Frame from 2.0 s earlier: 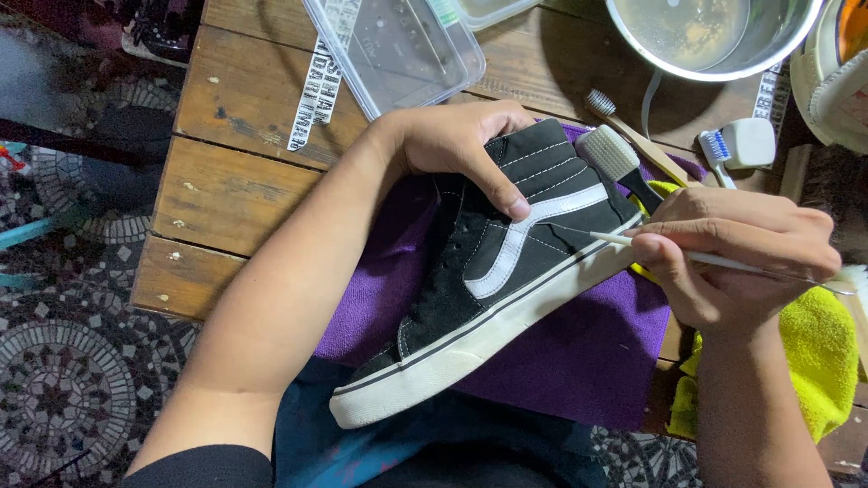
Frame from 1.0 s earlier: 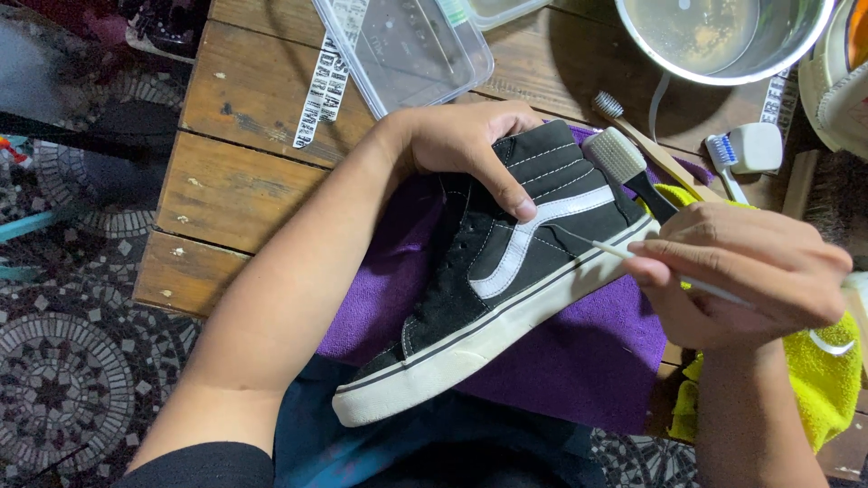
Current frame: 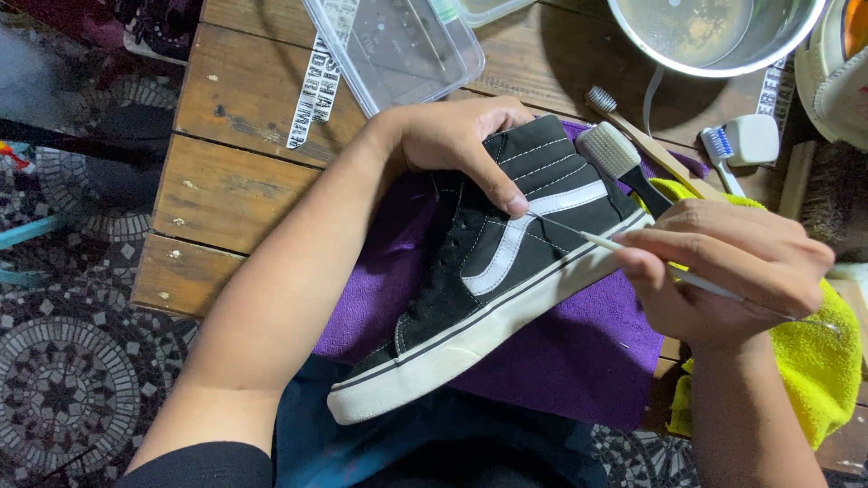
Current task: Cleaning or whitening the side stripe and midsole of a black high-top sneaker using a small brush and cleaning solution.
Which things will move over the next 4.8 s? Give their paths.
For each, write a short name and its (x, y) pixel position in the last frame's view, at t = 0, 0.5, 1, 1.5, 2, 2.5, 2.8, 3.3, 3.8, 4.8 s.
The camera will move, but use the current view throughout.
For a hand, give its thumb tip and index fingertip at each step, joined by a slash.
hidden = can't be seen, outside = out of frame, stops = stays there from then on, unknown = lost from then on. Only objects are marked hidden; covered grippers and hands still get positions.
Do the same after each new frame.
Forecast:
white-handled metal dental pick: (675, 272) (687, 270) (686, 240) (686, 208) (683, 195) (686, 193) (682, 201) (685, 201) stops
right hand: (620, 242)/(622, 248) (593, 249)/(605, 245) (605, 239)/(612, 232) (611, 206)/(624, 241) (611, 188)/(612, 211) (615, 184)/(616, 207) (608, 198)/(610, 218) (611, 196)/(612, 212) (613, 192)/(618, 211) (618, 189)/(619, 208)

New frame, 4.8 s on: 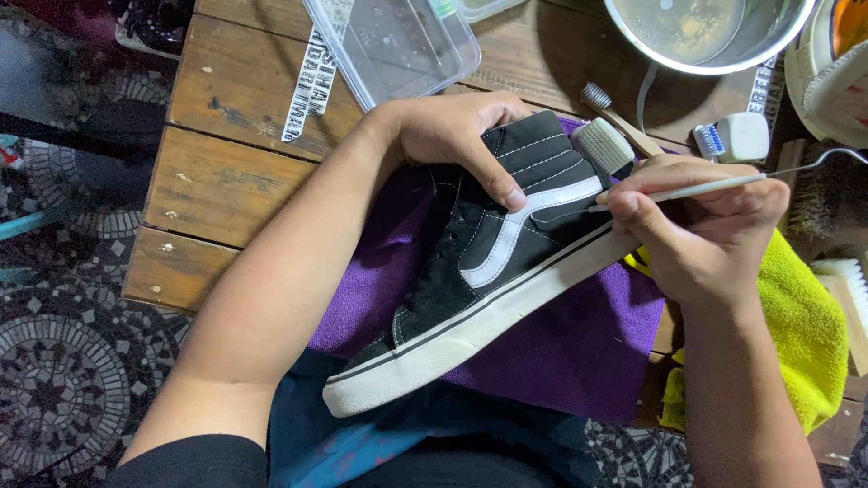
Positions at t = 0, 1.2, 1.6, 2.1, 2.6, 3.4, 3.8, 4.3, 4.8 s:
white-handled metal dental pick: (684, 191) (681, 193) (679, 197) (681, 206) (684, 211) (629, 314) (635, 309) (641, 311) (665, 271)
right hand: (613, 183)/(615, 202) (611, 189)/(612, 205) (605, 197)/(611, 220) (606, 199)/(610, 221) (609, 199)/(608, 216) (543, 278)/(566, 263) (558, 267)/(574, 257) (562, 273)/(572, 267) (593, 243)/(596, 239)

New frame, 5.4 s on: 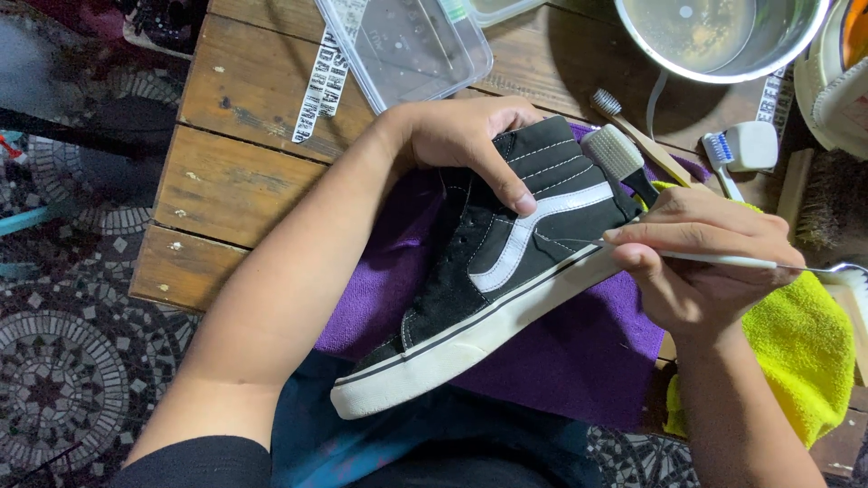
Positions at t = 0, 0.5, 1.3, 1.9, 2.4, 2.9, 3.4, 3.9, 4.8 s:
white-handled metal dental pick: (689, 256) (691, 237) (689, 235) (696, 230) (695, 228) (696, 228) (695, 230) (709, 220) (703, 204)
right hand: (623, 237)/(614, 240) (621, 221)/(615, 224) (620, 223)/(613, 226) (632, 217)/(625, 223) (628, 217)/(625, 221) (631, 213)/(626, 224) (630, 217)/(621, 223) (643, 197)/(649, 237) (637, 190)/(650, 213)

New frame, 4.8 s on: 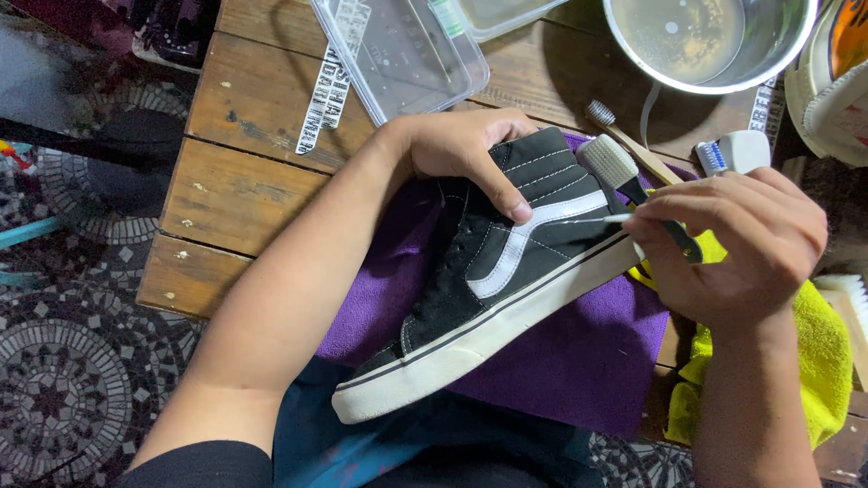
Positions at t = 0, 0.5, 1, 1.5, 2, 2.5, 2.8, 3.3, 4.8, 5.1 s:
white-handled metal dental pick: (694, 211) (672, 216) (671, 215) (675, 208) (706, 193) (687, 213) (695, 201) (713, 199) (739, 187) (674, 215)
right hand: (631, 198)/(644, 220) (607, 209)/(627, 226) (598, 210)/(620, 222) (602, 203)/(628, 219) (624, 191)/(652, 208) (609, 217)/(627, 227) (621, 201)/(644, 221) (636, 195)/(662, 207) (674, 175)/(698, 194) (599, 211)/(622, 220)

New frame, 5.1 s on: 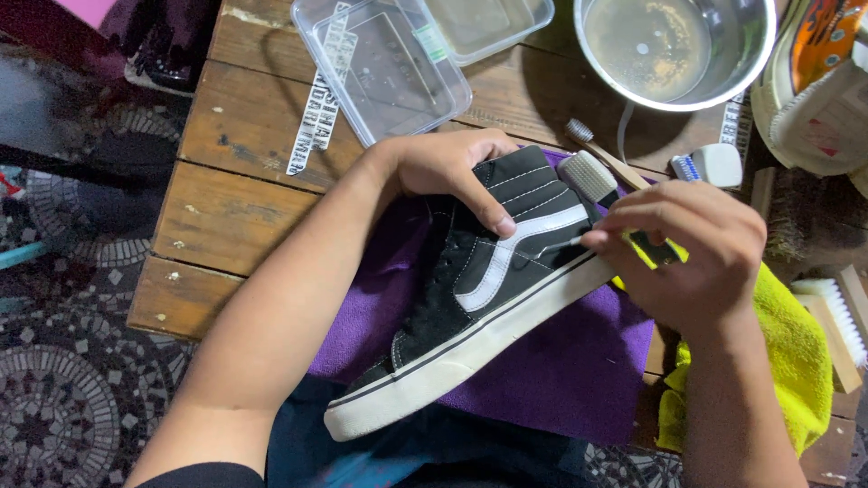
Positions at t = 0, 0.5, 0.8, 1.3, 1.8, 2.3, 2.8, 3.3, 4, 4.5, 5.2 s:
white-handled metal dental pick: (648, 226) (645, 231) (642, 231) (634, 234) (641, 224) (644, 216) (650, 210) (776, 166) (744, 108) (776, 106) (773, 138)
right hand: (578, 224)/(600, 232) (577, 231)/(599, 243) (572, 225)/(595, 237) (567, 239)/(595, 251) (571, 220)/(594, 229) (573, 216)/(593, 222) (576, 212)/(601, 219) (728, 133)/(733, 148) (715, 90)/(713, 83) (747, 75)/(745, 83) (764, 136)/(747, 119)

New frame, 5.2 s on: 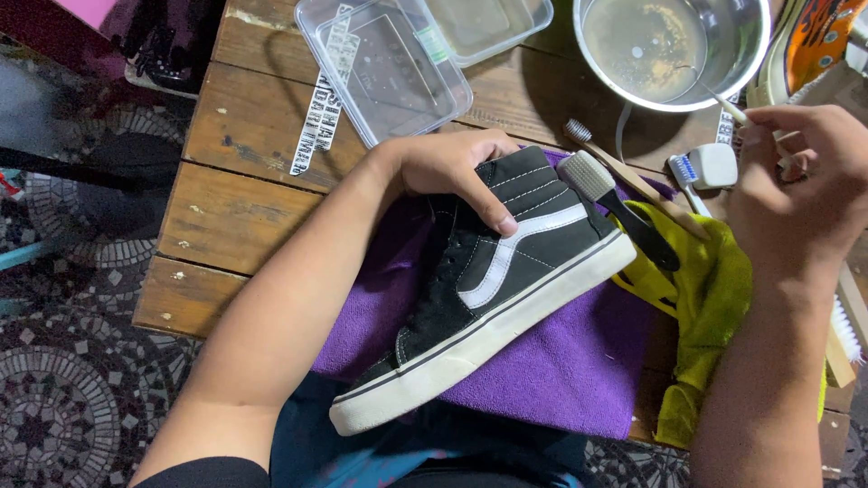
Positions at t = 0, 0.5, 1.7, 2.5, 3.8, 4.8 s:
white-handled metal dental pick: (769, 140) (643, 216) (631, 210) (632, 209) (640, 206) (644, 206)
right hand: (760, 137)/(743, 121) (570, 223)/(597, 233) (561, 219)/(591, 229) (561, 212)/(586, 228) (566, 206)/(594, 221) (571, 205)/(599, 218)

